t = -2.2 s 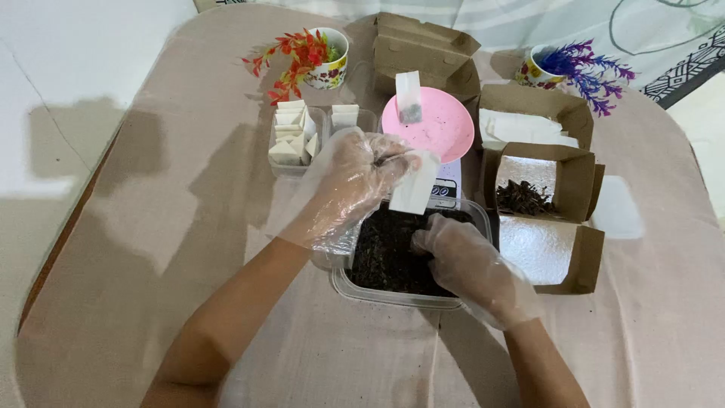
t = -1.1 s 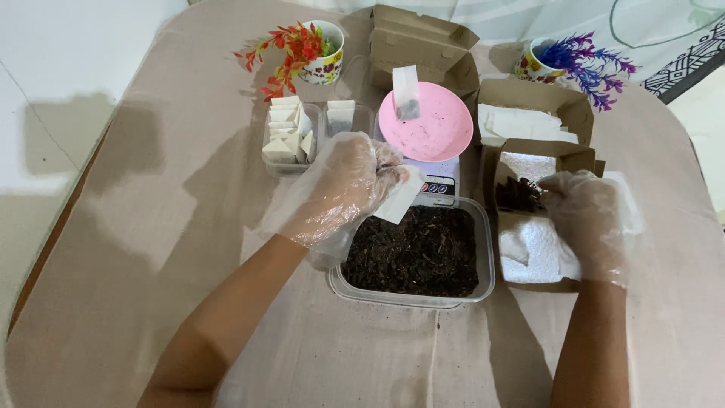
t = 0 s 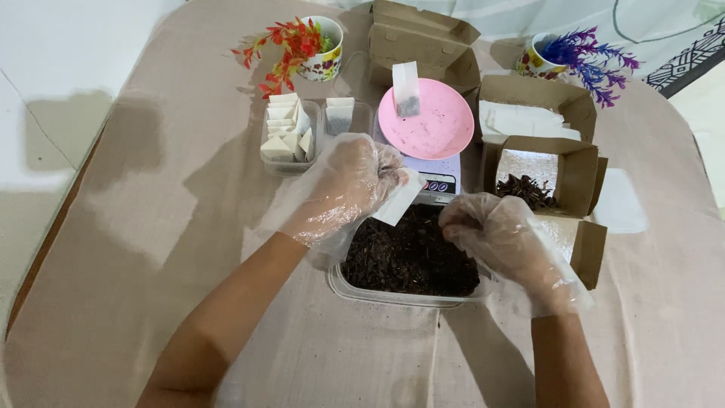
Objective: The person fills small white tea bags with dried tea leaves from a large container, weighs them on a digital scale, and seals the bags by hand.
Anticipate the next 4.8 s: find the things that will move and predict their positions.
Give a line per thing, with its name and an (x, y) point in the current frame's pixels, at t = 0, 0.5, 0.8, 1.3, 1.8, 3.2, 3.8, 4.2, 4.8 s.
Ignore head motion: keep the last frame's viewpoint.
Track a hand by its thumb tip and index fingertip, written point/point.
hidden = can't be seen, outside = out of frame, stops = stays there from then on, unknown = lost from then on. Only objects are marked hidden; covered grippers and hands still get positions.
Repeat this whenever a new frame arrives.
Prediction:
white paper tea bag: (399, 197) (398, 197) (399, 198) (400, 197) (398, 199) (389, 211) (387, 209) stops
left hand: (404, 177)/(397, 180) (396, 175)/(368, 177) (396, 173)/(365, 178) (401, 175)/(387, 176) (398, 174)/(395, 178) (390, 185)/(367, 188) (389, 184)/(389, 190) (389, 186)/(390, 190) (384, 183)/(380, 186)
right hand: (446, 221)/(445, 227) (549, 179)/(532, 169) (509, 191)/(499, 185) (411, 242)/(408, 234) (438, 241)/(438, 238) (530, 180)/(521, 170) (430, 231)/(427, 222) (416, 241)/(399, 240) (426, 252)/(412, 245)

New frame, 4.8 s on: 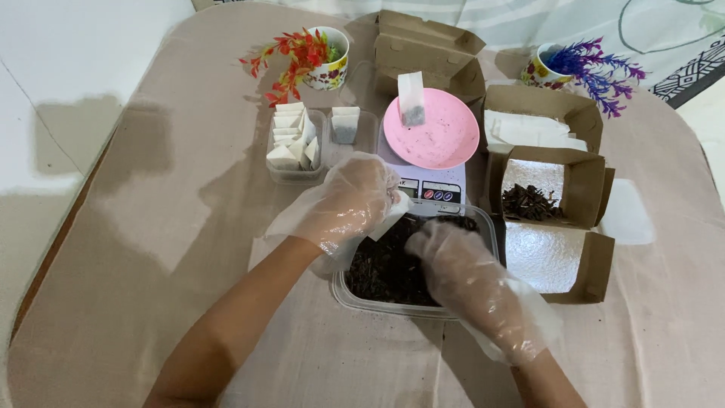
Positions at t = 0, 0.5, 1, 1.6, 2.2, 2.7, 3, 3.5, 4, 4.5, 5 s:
left hand: (389, 193)/(386, 196) (388, 194)/(383, 197) (389, 195)/(372, 200) (390, 191)/(387, 196) (387, 196)/(371, 204) (386, 190)/(386, 197) (389, 189)/(385, 193) (377, 196)/(372, 202) (382, 194)/(380, 200) (388, 186)/(387, 191) (388, 184)/(391, 192)
right hand: (431, 263)/(417, 256) (428, 248)/(425, 251) (516, 200)/(507, 192) (429, 251)/(424, 244) (551, 193)/(542, 180) (431, 256)/(417, 248) (434, 239)/(424, 242) (540, 191)/(538, 176) (460, 228)/(461, 235) (425, 243)/(409, 240) (447, 244)/(447, 237)

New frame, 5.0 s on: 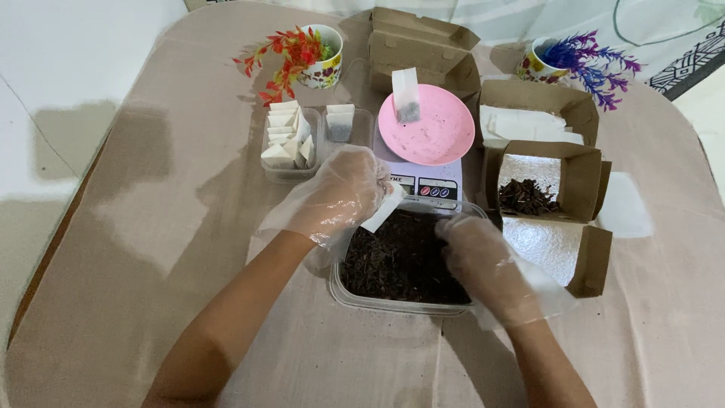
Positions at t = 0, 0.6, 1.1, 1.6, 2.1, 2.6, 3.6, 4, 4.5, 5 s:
left hand: (383, 181)/(387, 188) (379, 185)/(380, 187) (378, 187)/(380, 191) (386, 188)/(381, 192) (384, 188)/(383, 190) (385, 188)/(379, 190) (386, 188)/(376, 191) (384, 183)/(376, 186) (364, 191)/(357, 179) (380, 186)/(381, 191)
right hand: (443, 239)/(443, 232) (427, 232)/(426, 227) (445, 246)/(442, 240) (453, 245)/(438, 239) (440, 263)/(436, 249) (400, 260)/(399, 248) (412, 249)/(404, 247) (396, 254)/(397, 252) (542, 190)/(534, 182) (425, 255)/(426, 235)

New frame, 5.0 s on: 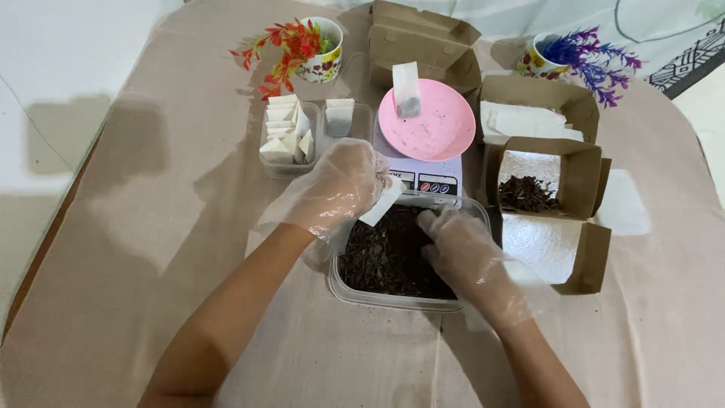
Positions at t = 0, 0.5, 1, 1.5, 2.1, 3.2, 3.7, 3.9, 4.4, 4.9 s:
white paper tea bag: (383, 202) (383, 201) (381, 202) (381, 200) (400, 202) (410, 222) (446, 181) (451, 186) (463, 185) (463, 179)
left hand: (380, 183)/(380, 188) (380, 180)/(382, 185) (381, 178)/(382, 183) (375, 181)/(376, 184) (397, 176)/(397, 182) (426, 187)/(415, 194) (431, 177)/(429, 170) (452, 178)/(447, 172) (468, 174)/(458, 181) (460, 191)/(451, 173)
right hand: (425, 253)/(426, 233) (448, 254)/(441, 241) (443, 241)/(434, 235) (455, 245)/(437, 231) (443, 252)/(427, 246) (429, 234)/(428, 203) (458, 182)/(464, 184) (460, 175)/(462, 180) (459, 194)/(460, 189) (462, 194)/(464, 187)

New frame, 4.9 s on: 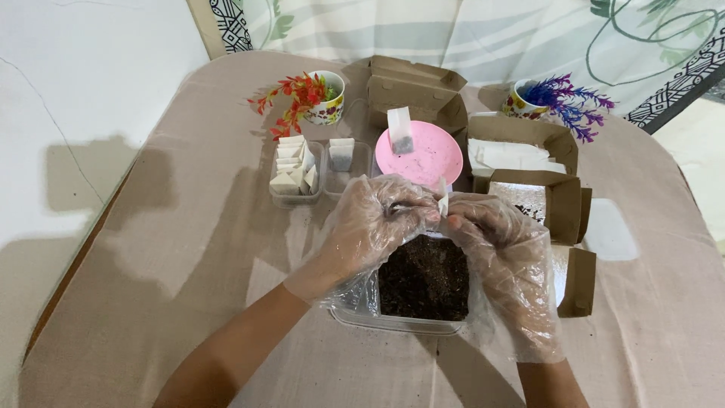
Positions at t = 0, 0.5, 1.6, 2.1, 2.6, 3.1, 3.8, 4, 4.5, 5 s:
white paper tea bag: (443, 205) (443, 205) (440, 209) (444, 209) (434, 226) (433, 224) (453, 210) (458, 209) (444, 201) (432, 189)
left hand: (440, 215)/(433, 200) (441, 215)/(436, 206) (438, 212)/(432, 201) (434, 213)/(428, 203) (391, 182)/(413, 189) (429, 206)/(425, 219) (423, 213)/(428, 205) (429, 217)/(437, 215) (418, 200)/(428, 197) (401, 185)/(420, 185)
right hand: (442, 218)/(445, 213) (430, 218)/(443, 215) (429, 217)/(437, 219) (459, 213)/(466, 213) (459, 224)/(455, 220) (427, 216)/(446, 211) (432, 230)/(451, 221) (450, 217)/(471, 212) (449, 228)/(467, 227) (446, 262)/(438, 261)

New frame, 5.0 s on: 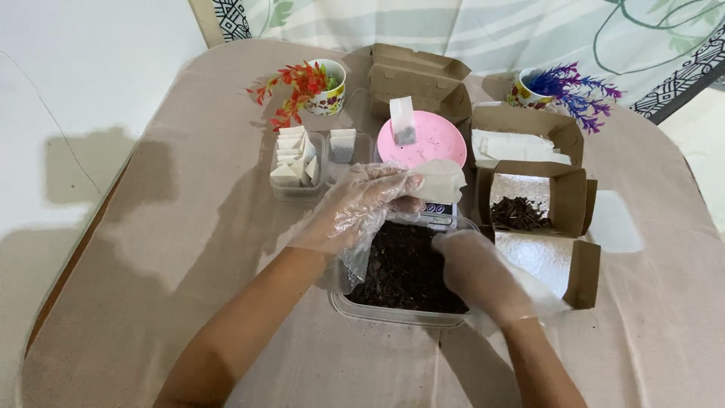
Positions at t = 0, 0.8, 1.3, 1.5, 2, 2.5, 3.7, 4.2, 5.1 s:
white paper tea bag: (436, 182) (433, 186) (433, 204) (435, 207) (435, 215) (436, 223) (436, 217) (432, 213) (440, 233)
left hand: (405, 179)/(424, 179) (401, 179)/(413, 182) (415, 198)/(419, 210) (418, 202)/(417, 213) (419, 208)/(425, 210) (419, 210)/(423, 221) (416, 213)/(424, 215) (415, 196)/(420, 206) (407, 235)/(424, 230)
right hand: (449, 256)/(441, 255) (431, 260)/(425, 253) (472, 231)/(469, 214) (471, 222)/(467, 206) (465, 219)/(457, 220) (479, 228)/(459, 221) (434, 275)/(429, 262) (454, 268)/(444, 245) (486, 248)/(462, 235)

